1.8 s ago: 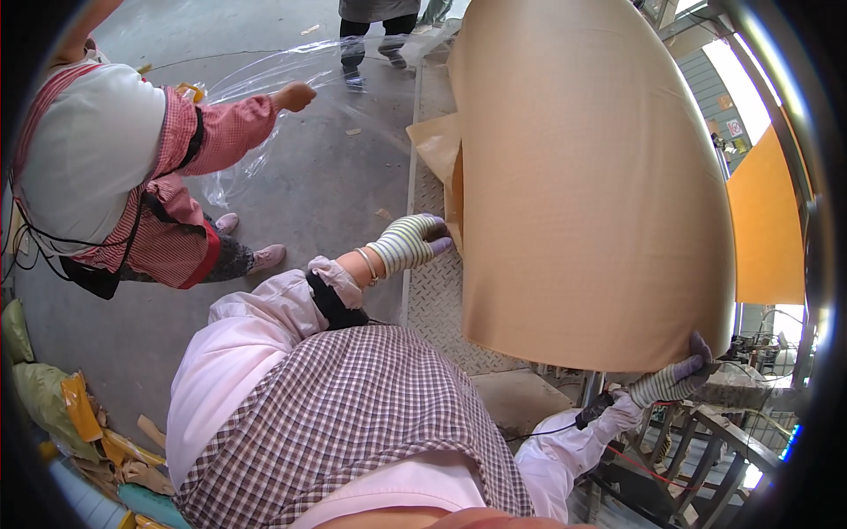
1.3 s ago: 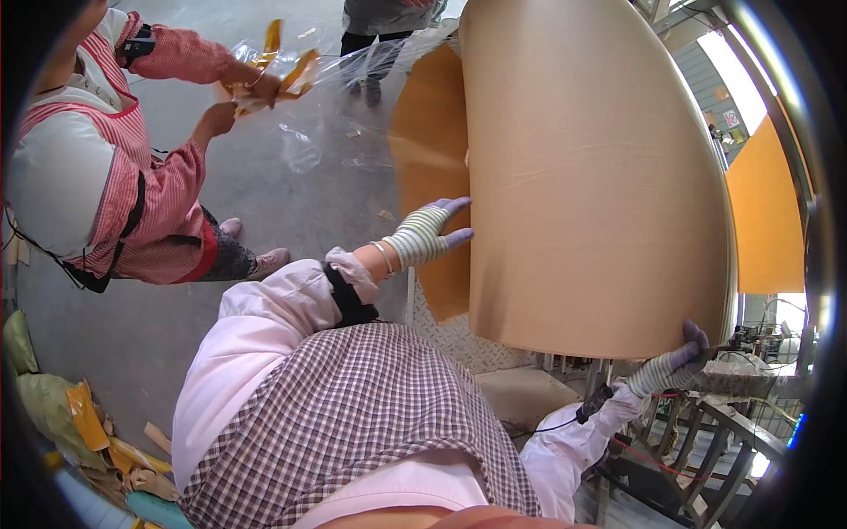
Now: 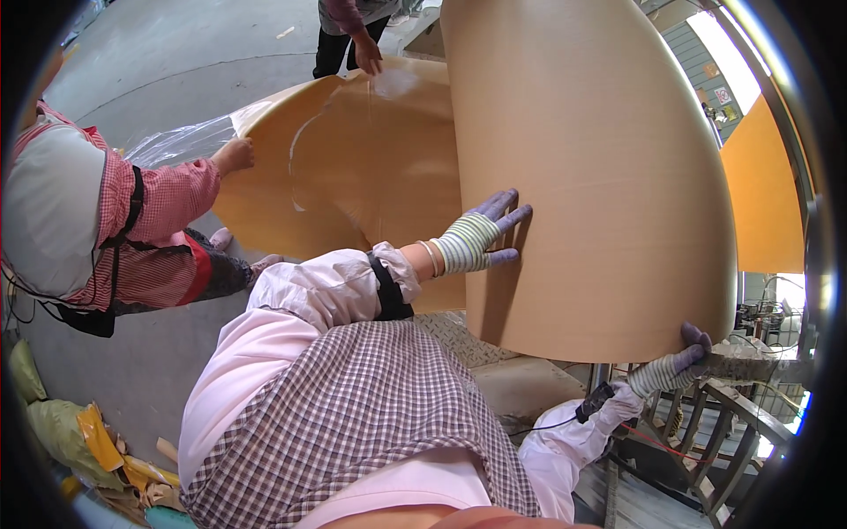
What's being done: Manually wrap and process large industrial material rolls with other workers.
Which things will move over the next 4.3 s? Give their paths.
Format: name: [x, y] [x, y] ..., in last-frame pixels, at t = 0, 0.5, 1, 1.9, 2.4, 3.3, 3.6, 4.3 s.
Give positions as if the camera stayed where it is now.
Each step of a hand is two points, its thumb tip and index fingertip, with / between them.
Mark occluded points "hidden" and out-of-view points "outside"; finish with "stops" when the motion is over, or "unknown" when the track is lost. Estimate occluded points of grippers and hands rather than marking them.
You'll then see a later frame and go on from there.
large brown paper roll: [590, 183] [584, 188] [594, 188] [585, 223] [593, 241] [606, 221] [610, 190] [603, 203]
crumpled brown paper sheet: [351, 172] [351, 172] [351, 172] [351, 172] [338, 193] [369, 190] [351, 175] [339, 175]
left hand: [514, 254]/[528, 205] [519, 267]/[540, 220] [515, 270]/[541, 219] [463, 274]/[470, 236] [351, 264]/[353, 233] [440, 300]/[427, 299] [440, 291]/[436, 304] [403, 267]/[407, 267]
right hand: [704, 350]/[702, 335] [707, 351]/[708, 337] [712, 356]/[708, 340] [690, 358]/[688, 345] [710, 334]/[711, 326] [686, 342]/[686, 338] [703, 339]/[698, 331] [712, 349]/[700, 349]

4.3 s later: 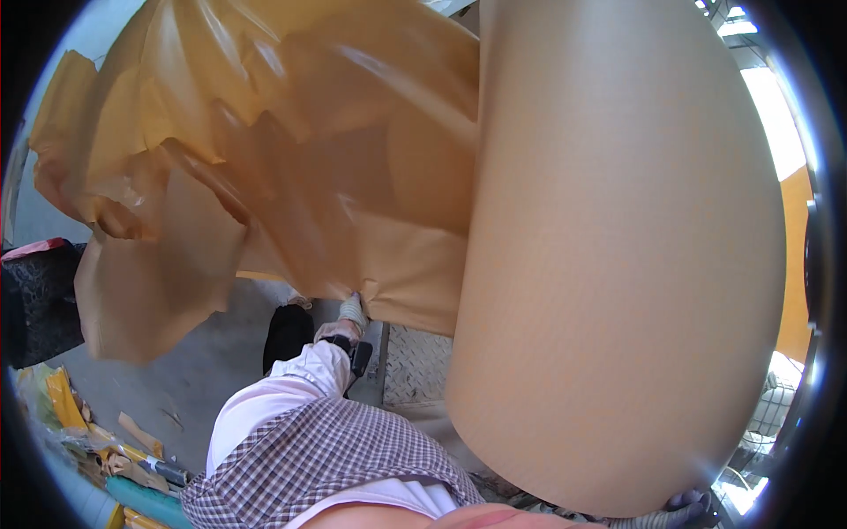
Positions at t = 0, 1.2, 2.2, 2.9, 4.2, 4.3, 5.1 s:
large brown paper roll: [619, 258] [593, 290] [601, 276] [606, 270] stops
crumpled brown paper sheet: [271, 172] [270, 245] [379, 260] [386, 264] [352, 363] [355, 375] [373, 271]
utility knife: hidden hidden [722, 393] [575, 396] [340, 376] [357, 378] [562, 363]
left hand: [353, 288]/[360, 288] [356, 306]/[358, 322] [328, 328]/[327, 327] [297, 326]/[294, 311] [380, 373]/[383, 367] [390, 375]/[390, 368] [297, 341]/[302, 331]
right hand: [712, 496]/[697, 486] [616, 451]/[627, 444] [717, 394]/[724, 386] [571, 386]/[582, 382] [346, 378]/[348, 373] [361, 376]/[362, 371] [559, 366]/[567, 358]

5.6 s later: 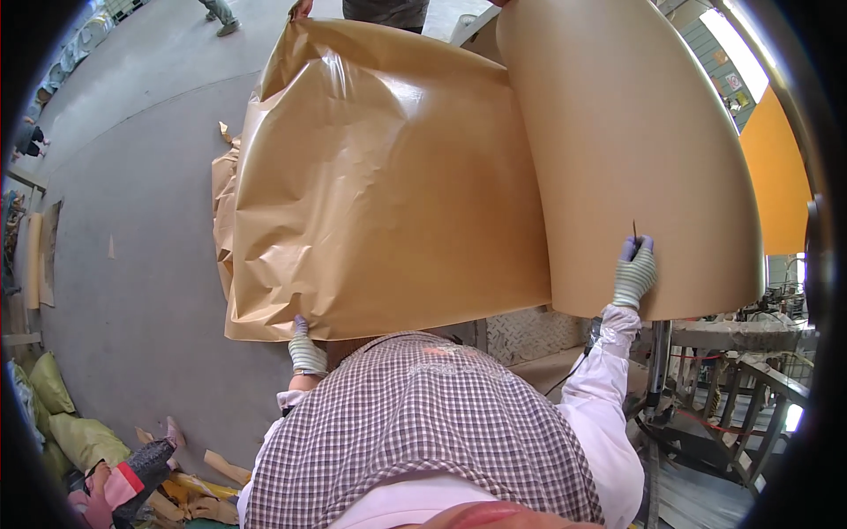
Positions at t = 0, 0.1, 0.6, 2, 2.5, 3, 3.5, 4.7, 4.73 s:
large brown paper roll: [635, 161] [635, 161] [635, 161] [635, 161] [635, 161] [635, 161] [635, 161] [716, 212] [714, 212]
crumpled brown paper sheet: [371, 185] [367, 190] [365, 186] [358, 174] [362, 140] [351, 168] [311, 190] [320, 284] [320, 284]
utility knife: [635, 235] [619, 235] [463, 152] [429, 58] [433, 67] [442, 182] hidden [784, 273] [784, 278]
left hand: [296, 315]/[305, 311] [292, 319]/[304, 316] [299, 327]/[307, 323] [338, 324]/[341, 342] [329, 263]/[331, 279] [293, 246]/[298, 251] [211, 231]/[236, 234] [460, 221]/[425, 231] [461, 221]/[427, 230]
right hand: [630, 239]/[633, 239] [608, 226]/[611, 226] [463, 157]/[464, 159] [427, 59]/[431, 65] [434, 69]/[436, 73] [436, 190]/[441, 193] [436, 382]/[443, 385] [779, 286]/[783, 275] [779, 290]/[783, 279]

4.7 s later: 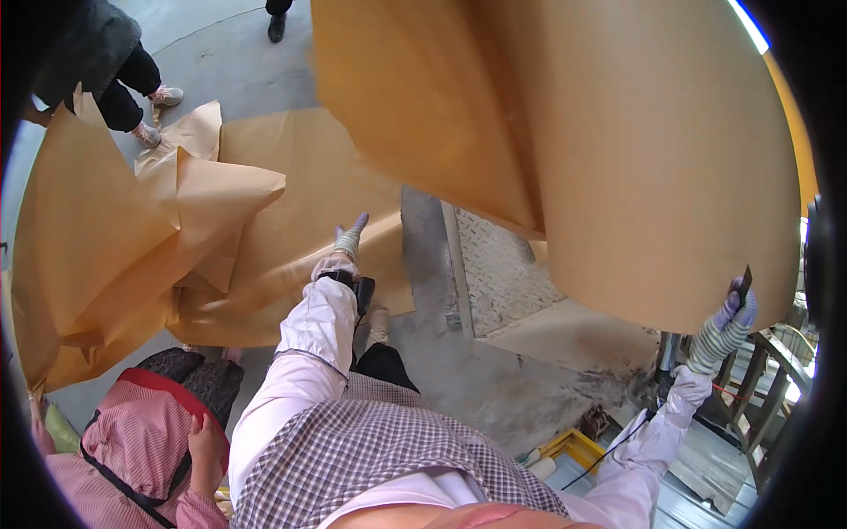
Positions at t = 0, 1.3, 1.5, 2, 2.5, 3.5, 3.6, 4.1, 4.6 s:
large brown paper roll: [662, 159] [611, 151] [603, 139] [614, 188] [614, 217] [617, 292] stops
utility knife: [744, 284] [744, 230] [741, 209] [632, 264] [682, 259] [601, 368] hidden hidden hidden
left hand: [367, 217]/[339, 228] [313, 299]/[314, 295] [299, 314]/[303, 312] [246, 337]/[246, 327] [198, 353]/[199, 341] [138, 342]/[128, 337] [131, 344]/[126, 333] [158, 362]/[151, 346] [318, 396]/[282, 450]
right hand: [735, 297]/[742, 284] [741, 247]/[743, 241] [737, 223]/[737, 217] [634, 269]/[639, 266] [676, 267]/[682, 263] [592, 371]/[596, 370] [592, 368]/[594, 366] [581, 372]/[589, 365] [531, 410]/[540, 407]

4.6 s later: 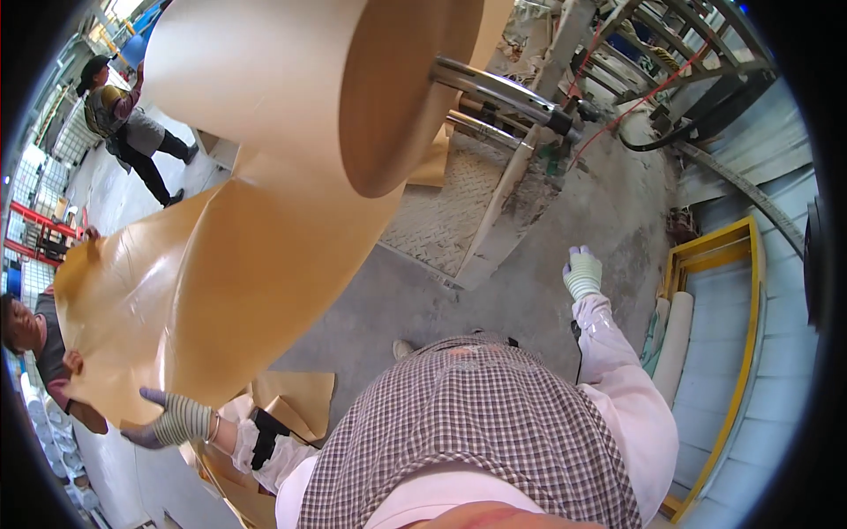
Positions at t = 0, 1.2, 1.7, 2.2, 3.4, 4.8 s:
large brown paper roll: [311, 79] [368, 74] [364, 101] [445, 75] [445, 75] [314, 84]
left hand: [134, 386]/[121, 426] outside [289, 18]/[249, 11] [617, 96]/[610, 90] [598, 87]/[586, 91] [313, 41]/[280, 61]
right hand: [567, 268]/[572, 254] [627, 262]/[628, 260] [607, 211]/[603, 206] [608, 159]/[607, 165] [592, 123]/[591, 132] outside

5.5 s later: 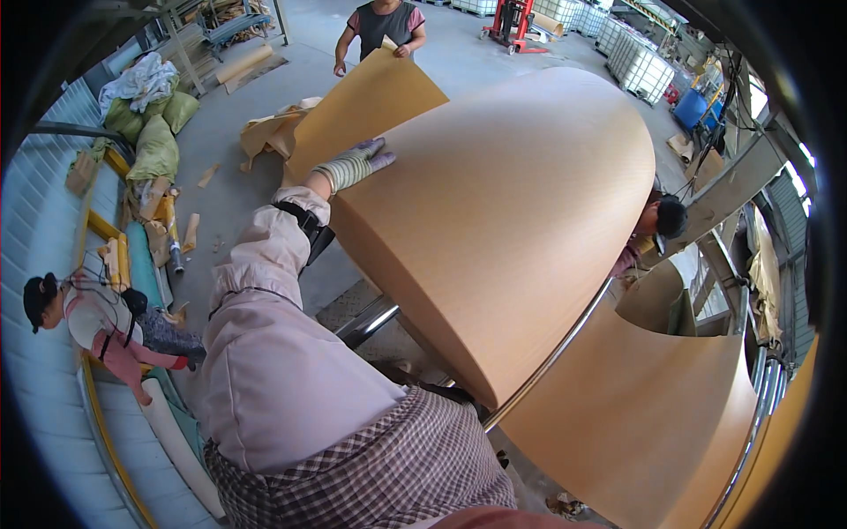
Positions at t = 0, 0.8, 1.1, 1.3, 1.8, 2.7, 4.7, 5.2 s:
large brown paper roll: [496, 218] [492, 221] [493, 228] [499, 221] [500, 202] [484, 187] [462, 199] [462, 199]
long dark metal plate: hidden hidden hidden hidden hidden hidden [295, 143] [315, 188]
left hand: [390, 160]/[380, 142] [355, 148]/[367, 133] [357, 147]/[367, 136] [374, 152]/[370, 137] [385, 165]/[374, 141] [395, 198]/[391, 152] [198, 277]/[196, 264] [174, 290]/[164, 263]
right hand: outside [575, 519]/[584, 518] [479, 400]/[529, 369] [460, 367]/[516, 342] [466, 380]/[516, 361] [468, 368]/[515, 337] [480, 277]/[496, 251] [416, 301]/[433, 280]

